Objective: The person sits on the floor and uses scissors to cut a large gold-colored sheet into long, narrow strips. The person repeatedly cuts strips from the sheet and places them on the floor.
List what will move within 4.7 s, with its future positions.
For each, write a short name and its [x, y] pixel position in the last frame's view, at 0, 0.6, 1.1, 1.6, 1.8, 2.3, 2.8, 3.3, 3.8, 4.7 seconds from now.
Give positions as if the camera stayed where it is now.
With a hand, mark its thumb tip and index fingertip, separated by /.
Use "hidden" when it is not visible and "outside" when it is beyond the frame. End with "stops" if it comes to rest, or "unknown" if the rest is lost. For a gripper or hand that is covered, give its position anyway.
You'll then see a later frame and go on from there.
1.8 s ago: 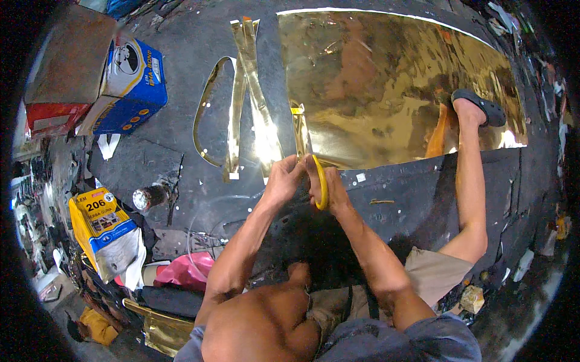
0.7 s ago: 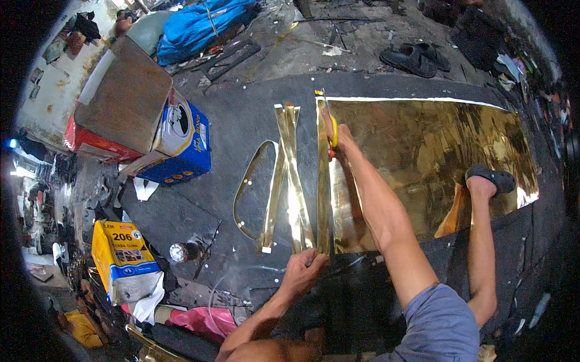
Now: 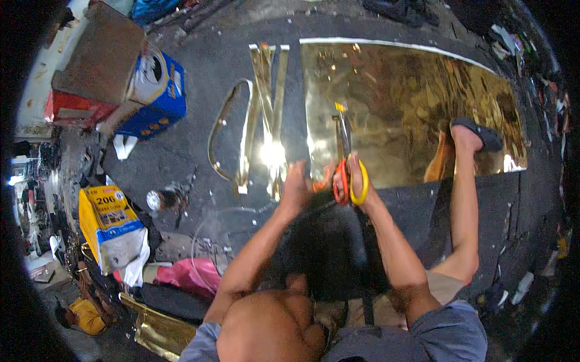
scissors with red and yellow handles: [347, 158] [324, 234] [329, 226] [326, 216] [327, 214] [330, 201] [326, 119] [323, 59] [329, 56] [337, 231]
large gold sheet: [410, 113] [416, 125] [416, 125] [415, 125] [416, 126] [414, 124] [432, 109] [432, 109] [432, 109] [428, 127]
long narrow gold strip: hidden hidden hidden hidden hidden hidden [317, 126] [318, 112] [295, 113] [288, 119]
left hand: [302, 181]/[302, 164] [315, 165]/[312, 167] [317, 164]/[314, 167] [322, 179]/[319, 188] [323, 180]/[321, 188] [324, 180]/[326, 187] [324, 180]/[326, 186] [320, 187]/[319, 191] [288, 190]/[279, 188] [326, 167]/[323, 170]
right hand: [360, 152]/[341, 179] [325, 239]/[315, 258] [331, 229]/[319, 250] [325, 222]/[320, 240] [324, 220]/[321, 238] [327, 201]/[326, 228] [319, 117]/[322, 143] [314, 53]/[316, 81] [324, 57]/[321, 72] [341, 234]/[327, 254]

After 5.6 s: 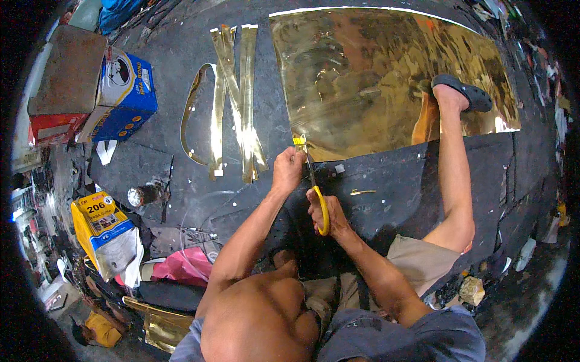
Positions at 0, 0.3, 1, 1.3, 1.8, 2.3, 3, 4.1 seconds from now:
scissors with red and yellow handles: [314, 186] [313, 177] [300, 108] [295, 76] [285, 37] [285, 27] [340, 207] [323, 183]
long narrow gold strip: hidden hidden [291, 106] [288, 96] [283, 87] [271, 92] [258, 99] [258, 99]
left hand: [301, 152]/[300, 158] [302, 151]/[301, 161] [301, 150]/[302, 157] [299, 152]/[300, 160] [294, 157]/[286, 172] [274, 168]/[274, 178] [306, 139]/[301, 139] [310, 153]/[309, 160]
right hand: [312, 190]/[313, 214] [311, 180]/[314, 208] [297, 120]/[297, 124] [288, 70]/[290, 94] [278, 25]/[282, 52] [278, 16]/[283, 46] [349, 208]/[333, 230] [321, 189]/[321, 212]

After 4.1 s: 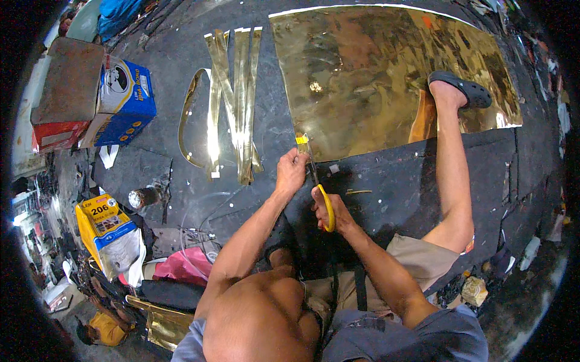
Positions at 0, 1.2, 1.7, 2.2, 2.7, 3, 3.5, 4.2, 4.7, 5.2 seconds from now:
scissors with red and yellow handles: [318, 184] [317, 173] [314, 144] [299, 85] [284, 35] [286, 29] [301, 44] [340, 176] [340, 196] [337, 199]
long narrow gold strip: hidden hidden hidden [292, 97] [282, 81] [281, 79] [253, 84] [233, 100] stops
left hand: [305, 154]/[304, 161] [307, 155]/[314, 157] [308, 149]/[313, 158] [306, 150]/[312, 155] [299, 159]/[305, 163] [295, 162]/[303, 167] [256, 159]/[246, 137] [305, 121]/[302, 96] [315, 135]/[318, 121] [316, 140]/[318, 129]
right hand: [316, 189]/[317, 212] [312, 176]/[319, 202] [306, 152]/[311, 166] [291, 79]/[297, 98] [276, 26]/[285, 44] [278, 21]/[287, 45] [297, 41]/[295, 63] [333, 199]/[346, 204] [329, 219]/[342, 220] [330, 214]/[339, 225]

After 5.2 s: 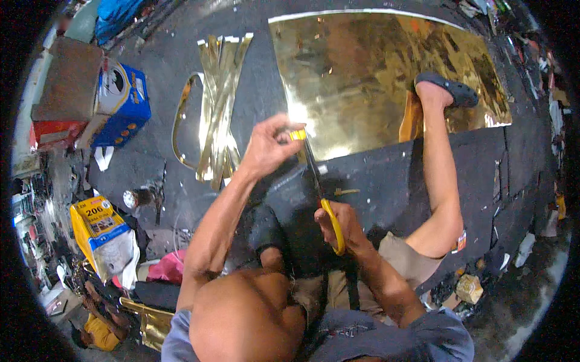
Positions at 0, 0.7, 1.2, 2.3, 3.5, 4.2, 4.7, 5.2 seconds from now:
scissors with red and yellow handles: [324, 196] [332, 194] [330, 187] [333, 188] [329, 199] [319, 195] [318, 192] [316, 185]
left hand: [302, 140]/[304, 129] [306, 135]/[312, 124] [310, 125]/[313, 120] [320, 128]/[317, 127] [293, 144]/[288, 140] [298, 141]/[297, 145] [297, 141]/[297, 146] [302, 157]/[299, 163]
right hand: [317, 210]/[327, 222] [322, 210]/[333, 220] [320, 203]/[330, 211] [333, 195]/[330, 199] [327, 203]/[327, 224] [316, 200]/[317, 221] [314, 200]/[319, 220] [312, 190]/[318, 211]

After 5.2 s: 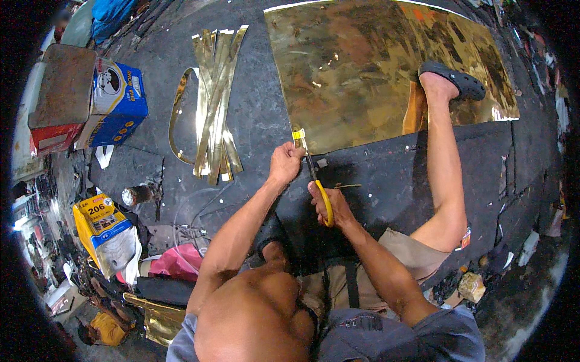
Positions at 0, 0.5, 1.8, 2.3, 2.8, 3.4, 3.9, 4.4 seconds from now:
scissors with red and yellow handles: [315, 179] [315, 177] [288, 70] [275, 29] [288, 18] [399, 150] [376, 194] [296, 216]
large gold sheet: [390, 72] [387, 71] [379, 36] [379, 36] [379, 36] [379, 36] [364, 52] [290, 87]
long narrow gold strip: hidden hidden [283, 86] [275, 74] [241, 89] hidden hidden hidden
left hand: [301, 150]/[298, 156] [304, 149]/[301, 158] [300, 152]/[299, 160] [290, 157]/[292, 164] [241, 159]/[220, 148] [293, 102]/[277, 91] [299, 81]/[299, 90] [249, 146]/[247, 151]
right hand: [311, 185]/[317, 206] [308, 181]/[317, 204] [278, 65]/[289, 88] [268, 14]/[276, 41] [289, 9]/[288, 38] [423, 159]/[383, 178] [401, 209]/[357, 221] [304, 217]/[296, 241]

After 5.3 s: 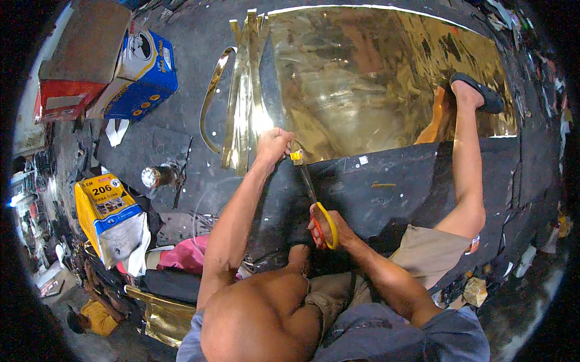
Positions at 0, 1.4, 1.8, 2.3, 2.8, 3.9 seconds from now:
scissors with red and yellow handles: [314, 202] [308, 182] [305, 159] [298, 114] [284, 38] [343, 158]
long narrow gold strip: hidden hidden hidden [284, 105] [277, 82] [265, 89]
left hand: [292, 135]/[291, 140] [298, 153]/[300, 160] [299, 151]/[301, 157] [297, 151]/[301, 156] [295, 160]/[295, 168] [302, 146]/[293, 140]
right hand: [316, 204]/[313, 228] [303, 187]/[309, 214] [301, 164]/[305, 189] [292, 121]/[298, 134] [276, 37]/[285, 59] [352, 156]/[334, 184]

